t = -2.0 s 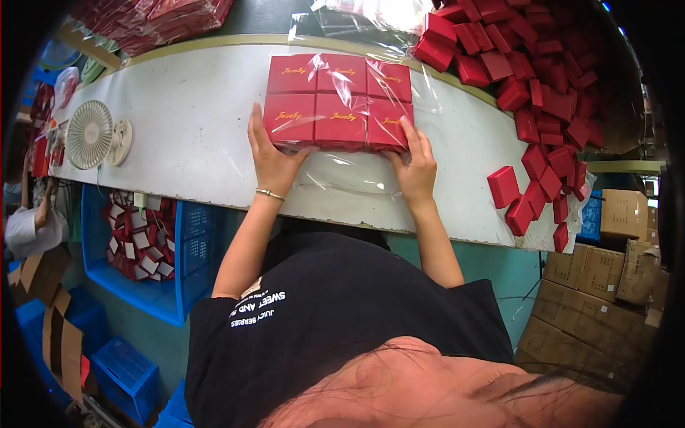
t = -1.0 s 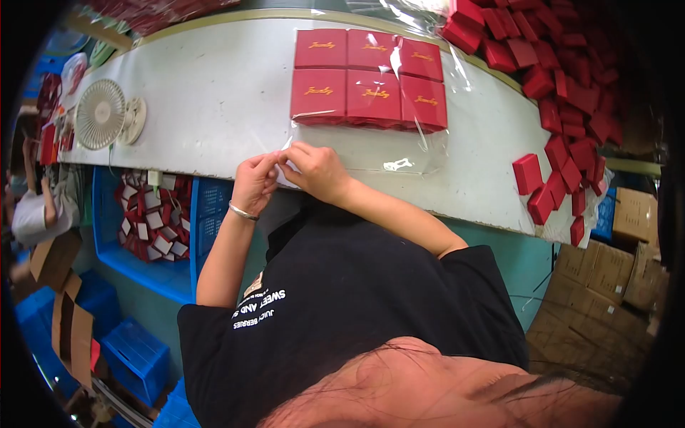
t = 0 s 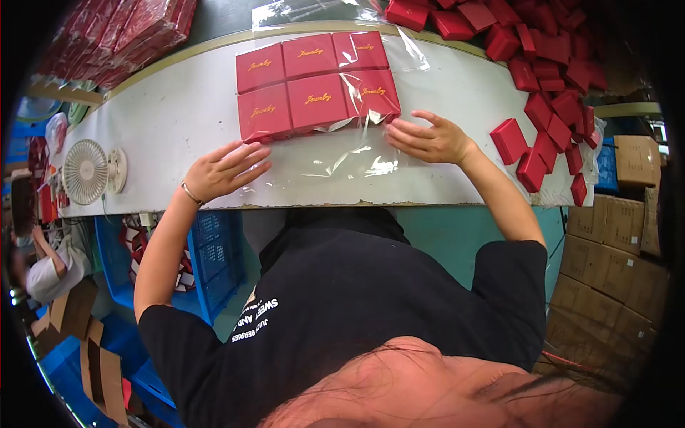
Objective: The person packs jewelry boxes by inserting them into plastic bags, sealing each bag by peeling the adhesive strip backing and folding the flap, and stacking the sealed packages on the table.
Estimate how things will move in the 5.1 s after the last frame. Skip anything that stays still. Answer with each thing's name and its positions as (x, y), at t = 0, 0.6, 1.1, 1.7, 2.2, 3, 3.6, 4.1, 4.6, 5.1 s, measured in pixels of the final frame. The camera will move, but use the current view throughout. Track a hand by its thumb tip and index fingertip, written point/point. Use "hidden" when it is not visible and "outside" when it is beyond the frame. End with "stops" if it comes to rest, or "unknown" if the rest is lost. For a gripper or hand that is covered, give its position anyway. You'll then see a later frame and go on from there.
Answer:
clear bag of red jewelry boxes: (316, 88) (319, 82) (309, 73) (308, 76) (305, 72) outside stops
clear plastic bag: hidden hidden hidden hidden hidden (330, 73) (315, 62) (276, 78) (256, 99) (246, 93)
red jewelry box: hidden hidden hidden hidden hidden hidden outside (343, 35) (364, 75) (377, 83)
red jewelry box: hidden hidden hidden hidden hidden hidden hidden (402, 4) (427, 60) (434, 72)
left hand: (246, 166)/(267, 160) (231, 144)/(224, 154) (218, 116)/(224, 128) (218, 130)/(208, 114) (251, 99)/(227, 84) (133, 13)/(117, 51) (317, 108)/(325, 74) (302, 96)/(292, 44) (354, 112)/(353, 63) (273, 113)/(268, 87)
right hand: (411, 137)/(396, 134) (410, 116)/(416, 117) (401, 82)/(401, 97) (409, 91)/(419, 74) (369, 74)/(380, 49) (312, 109)/(310, 72) outside (389, 24)/outside (451, 66)/(420, 39) (427, 96)/(432, 65)

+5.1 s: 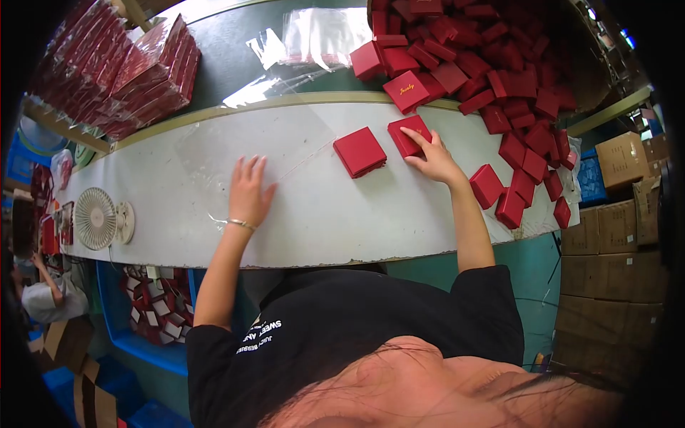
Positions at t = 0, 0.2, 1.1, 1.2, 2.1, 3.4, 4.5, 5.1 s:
clear plastic bag: (246, 166) (242, 184) (245, 195) (245, 193) (267, 181) (294, 167) (274, 172) (281, 164)
red jewelry box: (360, 152) (360, 152) (298, 164) (298, 165) (273, 130) (288, 127) hidden hidden
red jewelry box: (409, 136) (410, 132) (296, 150) (296, 150) (272, 121) (273, 115) stops
left hand: (270, 184)/(265, 160) (265, 226)/(262, 203) (248, 236)/(244, 233) (246, 237)/(243, 232) (269, 263)/(274, 218) (273, 252)/(281, 203) (275, 251)/(278, 202) (266, 246)/(266, 196)
right hand: (405, 158)/(407, 128) (398, 148)/(422, 119) (308, 179)/(292, 138) (308, 179)/(292, 138) (265, 143)/(279, 114) (526, 133)/(537, 113) (249, 178)/(249, 149) (389, 94)/(411, 64)

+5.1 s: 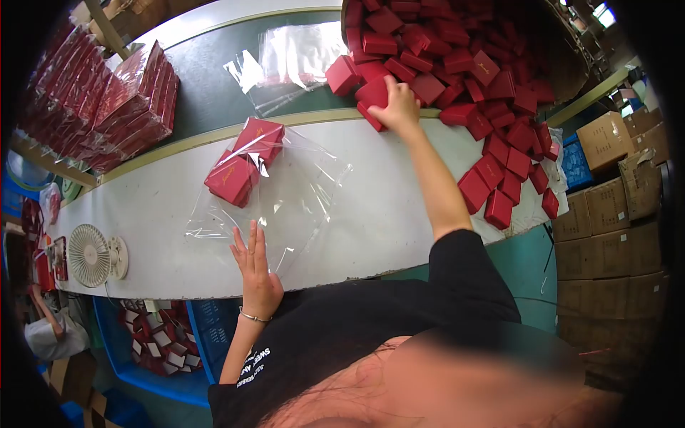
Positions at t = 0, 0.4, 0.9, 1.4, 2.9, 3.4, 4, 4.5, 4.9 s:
clear plastic bag: (270, 193) (269, 197) (255, 203) (248, 201) (265, 204) (264, 208) (259, 210) stops
pair of red jewelry boxes: (374, 102) (337, 148) (350, 133) (228, 221) (198, 220) stops
red jewelry box: hidden hidden hidden hidden (410, 181) (381, 175) (372, 181) (379, 182) (382, 186)
red jewelry box: hidden hidden hidden hidden (404, 128) (404, 128) (388, 174) (390, 167) (390, 165)
left hand: (263, 274)/(258, 226) (262, 279)/(259, 232) (262, 279)/(256, 236) (257, 276)/(251, 238) (262, 281)/(261, 239) (257, 288)/(252, 248) stops
right hand: (369, 109)/(389, 77) (364, 130)/(384, 100) (352, 157)/(357, 107) (239, 247)/(228, 208) (427, 145)/(453, 138) (387, 195)/(388, 144) (386, 203)/(392, 155) (383, 200)/(389, 148) (392, 199)/(380, 151)

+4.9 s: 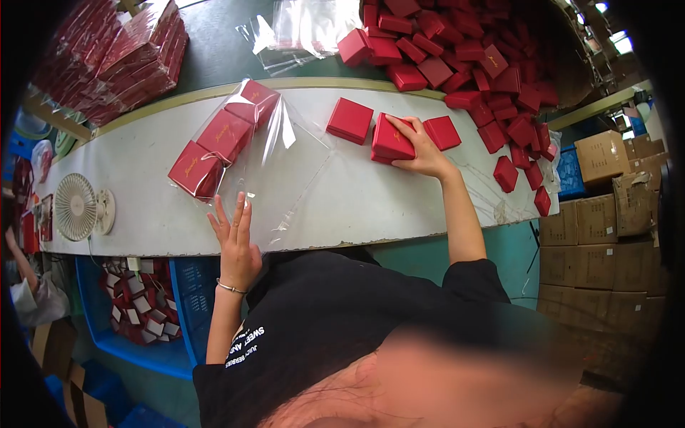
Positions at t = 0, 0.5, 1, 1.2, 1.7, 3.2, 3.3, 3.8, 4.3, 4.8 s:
clear plastic bag: (260, 163) (253, 160) (257, 157) (258, 153) (256, 155) (240, 150) (238, 152) (218, 159) (199, 166) (192, 174)
red jewelry box: (385, 152) (270, 137) (273, 138) (273, 138) (273, 138) hidden hidden hidden hidden hidden
red jewelry box: (394, 136) (272, 124) (270, 122) (270, 122) (270, 122) (270, 122) (270, 122) (270, 122) hidden hidden
red jewelry box: (407, 77) (407, 77) (407, 77) (387, 80) (361, 78) (236, 151) (236, 151) (236, 151) hidden hidden
pair of red jewelry boxes: hidden hidden hidden hidden (368, 47) (359, 42) (365, 45) (252, 198) hidden hidden
left hand: (244, 244)/(248, 200) (244, 239)/(245, 192) (243, 238)/(243, 191) (246, 236)/(248, 189) (246, 241)/(249, 194) (241, 243)/(240, 198) (240, 244)/(239, 199) (244, 235)/(239, 196) (265, 220)/(256, 200) (259, 231)/(248, 213)
right hand: (394, 166)/(387, 118) (270, 162)/(284, 118) (406, 100)/(430, 72) (388, 101)/(400, 73) (357, 103)/(360, 66) (352, 58)/(363, 27) (355, 62)/(366, 32) (276, 219)/(245, 190) (270, 208)/(250, 180) (279, 156)/(288, 123)

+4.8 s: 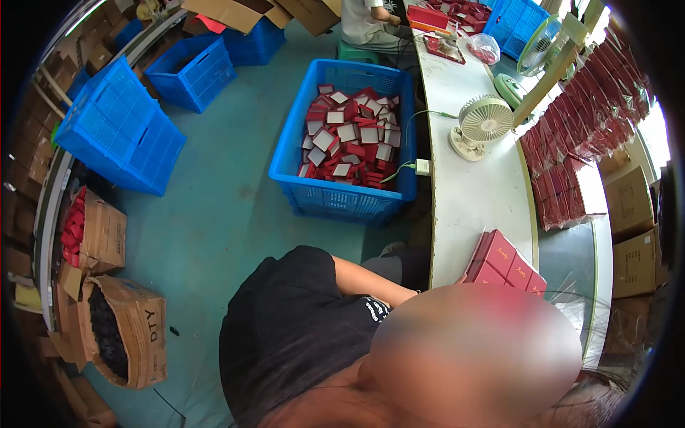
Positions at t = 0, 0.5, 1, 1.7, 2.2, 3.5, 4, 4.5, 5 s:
clear plastic bag: (503, 270) (504, 271) (503, 310) (508, 301) (508, 299) (502, 302) (510, 286) (502, 292) (499, 338)
left hand: (450, 322)/(483, 329) (474, 304)/(495, 265) (468, 339)/(507, 303) (470, 336)/(496, 310) (468, 336)/(496, 309) (448, 302)/(456, 293) (436, 296)/(438, 296) (450, 293)/(441, 303) (447, 295)/(443, 301)
right hand: (494, 336)/(515, 343) (496, 331)/(523, 320) (475, 385)/(497, 382) unknown

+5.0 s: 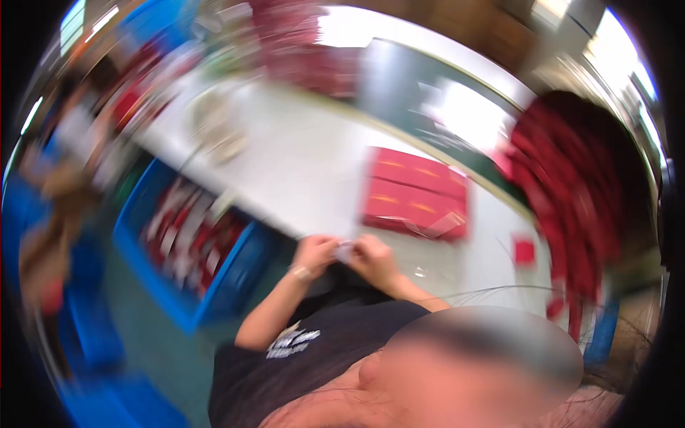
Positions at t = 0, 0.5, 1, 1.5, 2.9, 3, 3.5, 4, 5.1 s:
clear plastic bag: (415, 201) (404, 201) (418, 207) (420, 207) (410, 187) (409, 187) (411, 183) (412, 179) (385, 21)
left hand: (339, 240)/(344, 247) (332, 236)/(328, 244) (348, 229)/(371, 230) (348, 242)/(346, 239) (350, 189)/(340, 178) (342, 191)/(333, 175) (411, 191)/(412, 160) (357, 174)/(354, 160) (415, 116)/(426, 90)
right hand: (349, 255)/(355, 249) (542, 348)/(543, 348) (503, 273)/(495, 260) (469, 272)/(467, 269) (457, 224)/(460, 228) (456, 225)/(459, 227) (420, 187)/(430, 162) (461, 200)/(465, 178) (426, 155)/(433, 155)

